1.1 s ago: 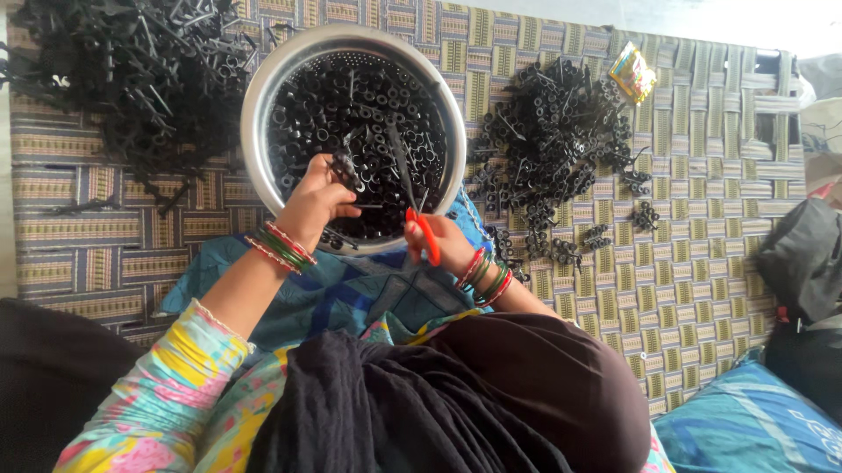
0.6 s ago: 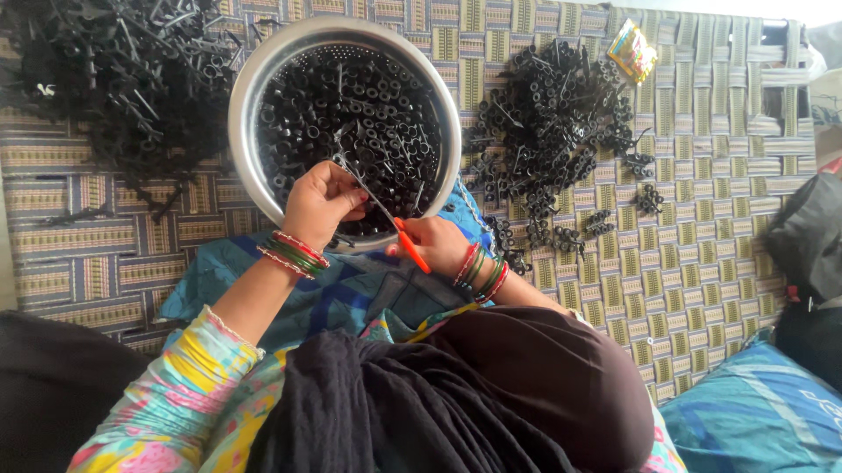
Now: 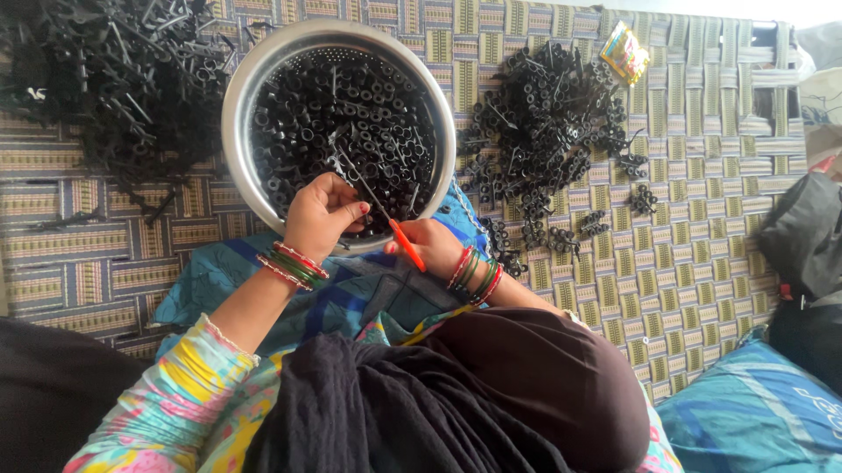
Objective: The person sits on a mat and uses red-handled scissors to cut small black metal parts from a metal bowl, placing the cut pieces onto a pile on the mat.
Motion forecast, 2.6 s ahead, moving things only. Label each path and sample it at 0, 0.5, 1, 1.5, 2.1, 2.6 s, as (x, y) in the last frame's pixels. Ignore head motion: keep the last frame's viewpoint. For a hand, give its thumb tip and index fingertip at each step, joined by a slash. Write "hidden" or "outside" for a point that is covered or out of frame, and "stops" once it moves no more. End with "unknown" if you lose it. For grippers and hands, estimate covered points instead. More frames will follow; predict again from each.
red-handled scissors: (391, 221) (404, 208) (412, 198) (417, 195) (387, 216) (389, 219)
small black ring cluster: hidden hidden (352, 186) (384, 209) (333, 180) (343, 194)
left hand: (365, 203)/(356, 200) (311, 141)/(295, 113) (338, 195)/(344, 179) (368, 206)/(377, 209) (355, 196)/(348, 188) (362, 211)/(356, 196)
right hand: (385, 249)/(406, 251) (403, 225)/(406, 242) (400, 221)/(388, 232) (391, 230)/(393, 227) (381, 253)/(408, 233) (381, 253)/(405, 240)

